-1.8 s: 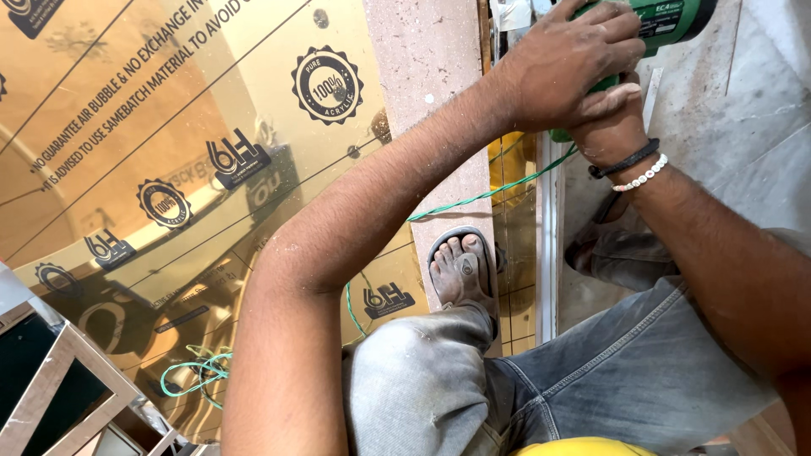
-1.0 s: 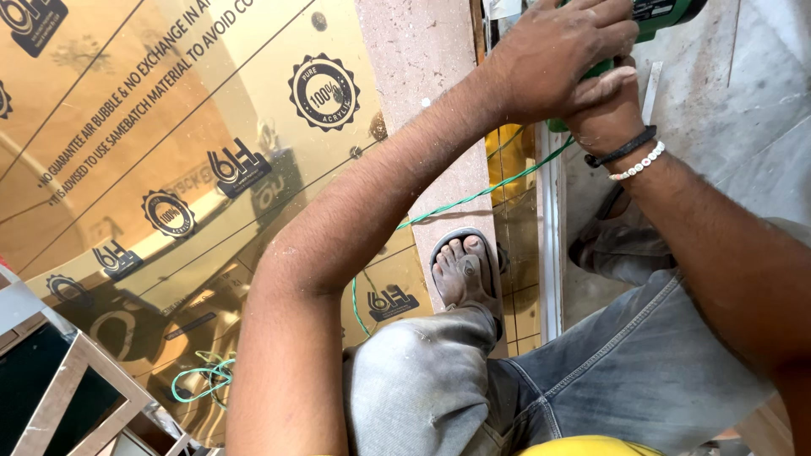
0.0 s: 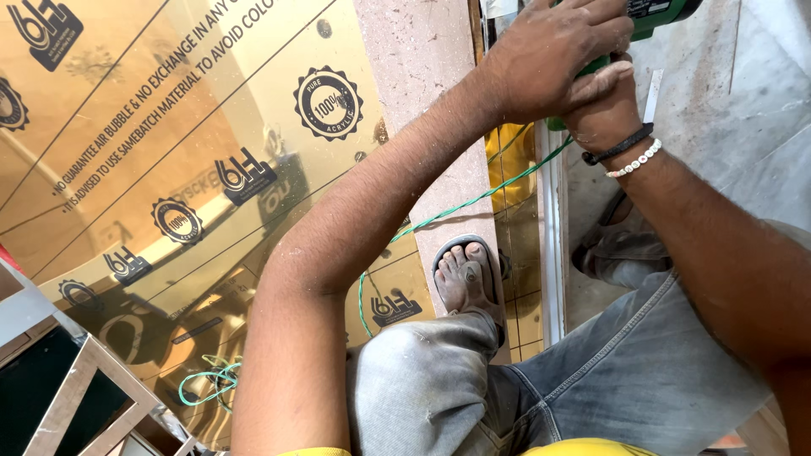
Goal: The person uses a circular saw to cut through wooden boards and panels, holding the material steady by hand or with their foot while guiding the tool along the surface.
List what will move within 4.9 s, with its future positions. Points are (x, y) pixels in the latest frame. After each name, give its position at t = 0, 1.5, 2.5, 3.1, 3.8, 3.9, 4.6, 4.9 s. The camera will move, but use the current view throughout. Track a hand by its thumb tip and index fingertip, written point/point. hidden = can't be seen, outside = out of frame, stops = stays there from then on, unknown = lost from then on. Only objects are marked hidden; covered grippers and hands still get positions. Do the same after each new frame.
left hand: (627, 73)/(615, 42) (622, 65)/(612, 35) (620, 59)/(616, 28) stops
right hand: (548, 92)/(560, 70) (547, 85)/(558, 79) (545, 76)/(558, 64) stops

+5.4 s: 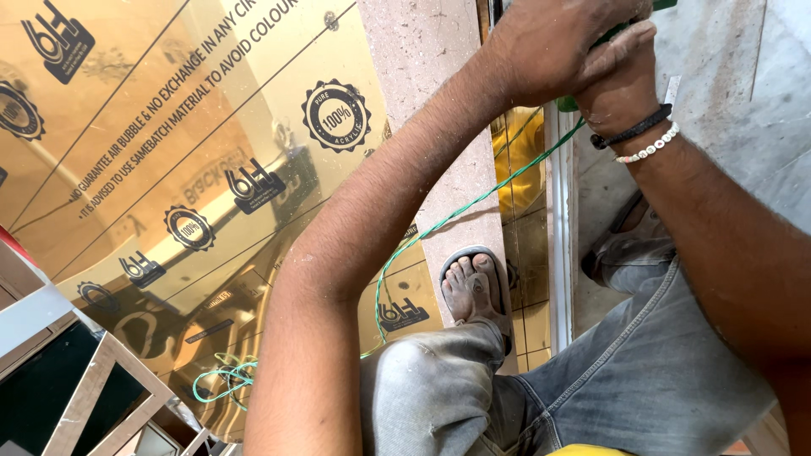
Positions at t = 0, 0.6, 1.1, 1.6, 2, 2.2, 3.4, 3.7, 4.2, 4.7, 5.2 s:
green circular saw: (661, 4) outside outside outside outside outside outside outside outside outside outside
left hand: (642, 45)/(636, 11) (639, 22)/outside (635, 29)/(632, 2) outside outside outside outside outside outside (656, 15)/outside (668, 10)/outside
right hand: (564, 63)/(577, 46) (553, 35)/outside (556, 35)/outside (556, 24)/(556, 14) (557, 4)/outside outside outside outside outside (563, 12)/outside outside

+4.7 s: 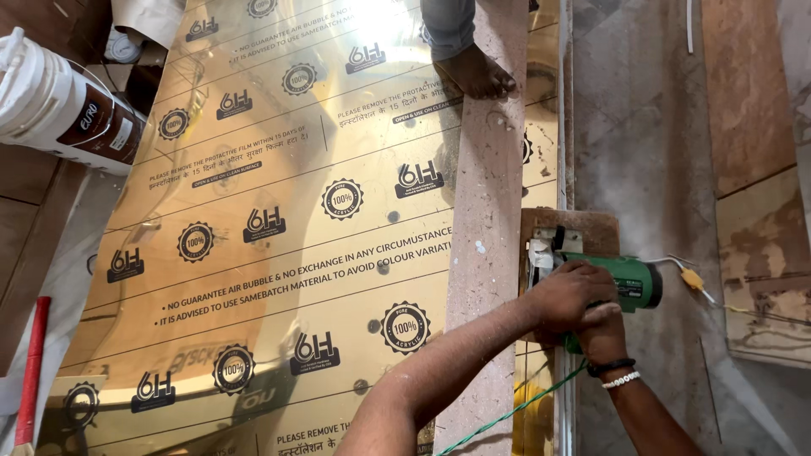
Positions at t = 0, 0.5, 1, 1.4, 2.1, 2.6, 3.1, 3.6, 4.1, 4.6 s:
green circular saw: (585, 270) (594, 268) (595, 266) (597, 261) (599, 253) (599, 255) (596, 262) (599, 268) stops
left hand: (616, 311)/(613, 294) (621, 309)/(617, 293) (623, 302)/(620, 288) (627, 299)/(622, 286) (629, 294)/(624, 282) (629, 294)/(626, 281) (626, 299)/(624, 286) (628, 303)/(626, 292) (629, 306)/(627, 297) (629, 310)/(627, 302)
right hand: (565, 307)/(580, 282) (567, 302)/(580, 283) (569, 297)/(580, 282) (573, 291)/(580, 278) (571, 290)/(586, 271) (572, 291)/(583, 273) (574, 292)/(584, 271) (578, 298)/(585, 279) stops

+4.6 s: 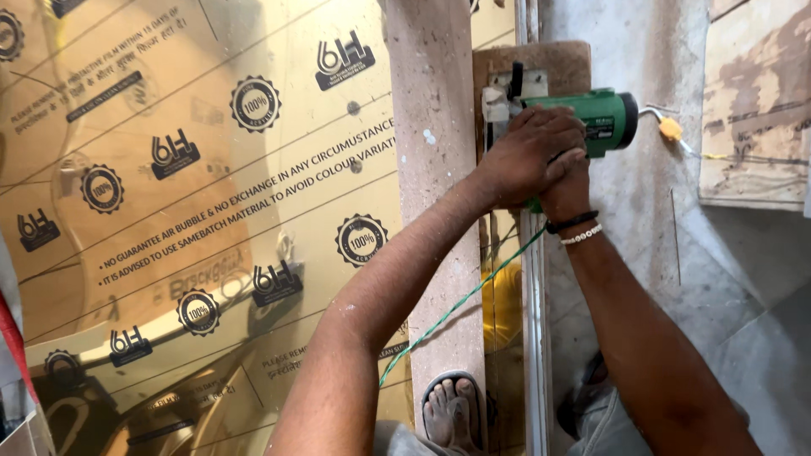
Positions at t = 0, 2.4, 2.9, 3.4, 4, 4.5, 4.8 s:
green circular saw: (551, 117) (538, 223) (542, 143) (527, 152) (516, 124) (518, 128) (529, 122)
right hand: (530, 153)/(538, 125) (534, 170)/(541, 179) (516, 187)/(516, 188) (513, 200)/(512, 198) (498, 184)/(502, 179) (502, 185)/(505, 182) (514, 220)/(512, 196)

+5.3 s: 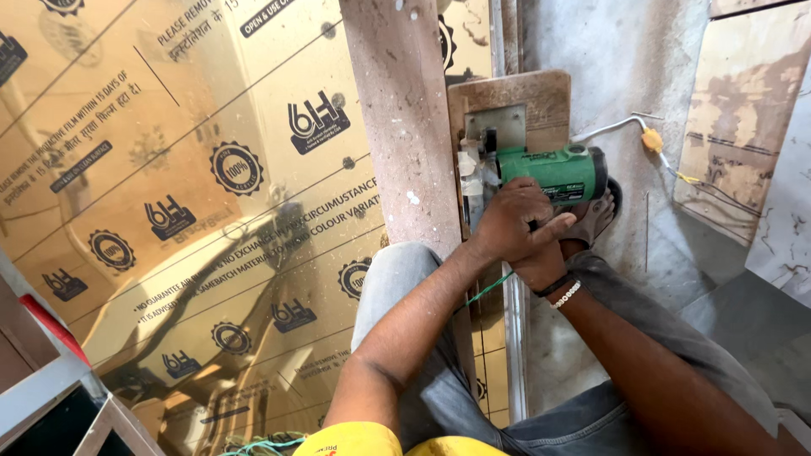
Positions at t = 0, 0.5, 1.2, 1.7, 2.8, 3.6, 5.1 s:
green circular saw: (523, 170) (530, 173) (536, 182) (536, 185) (537, 187) (541, 185) (534, 187)
left hand: (572, 224)/(540, 227) (580, 231)/(552, 233) (583, 242)/(556, 243) (584, 249)/(562, 246) (582, 254)/(564, 242) (580, 251)/(564, 243) (556, 240)/(547, 232)
right hand: (502, 249)/(506, 221) (506, 252)/(513, 223) stops

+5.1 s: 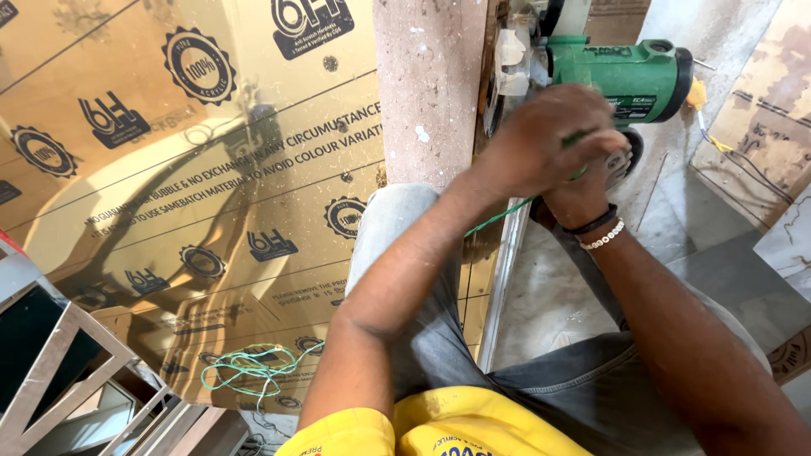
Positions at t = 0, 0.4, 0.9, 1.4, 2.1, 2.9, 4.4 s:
green circular saw: (579, 73) (586, 65) (591, 47) (558, 29) (564, 40) (549, 15) (563, 3)
green twisted power cord: (253, 370) (253, 370) (253, 370) (474, 185) (384, 345) (439, 194) (439, 194)
left hand: (605, 142)/(590, 134) outside (437, 88)/(400, 39) (442, 175)/(435, 173) (379, 283)/(361, 289) outside outside
right hand: (531, 158)/(548, 128) (541, 146)/(547, 136) (539, 127)/(542, 120) (511, 103)/(513, 98) (516, 102)/(520, 96) (502, 110)/(506, 103) (512, 100)/(516, 90)

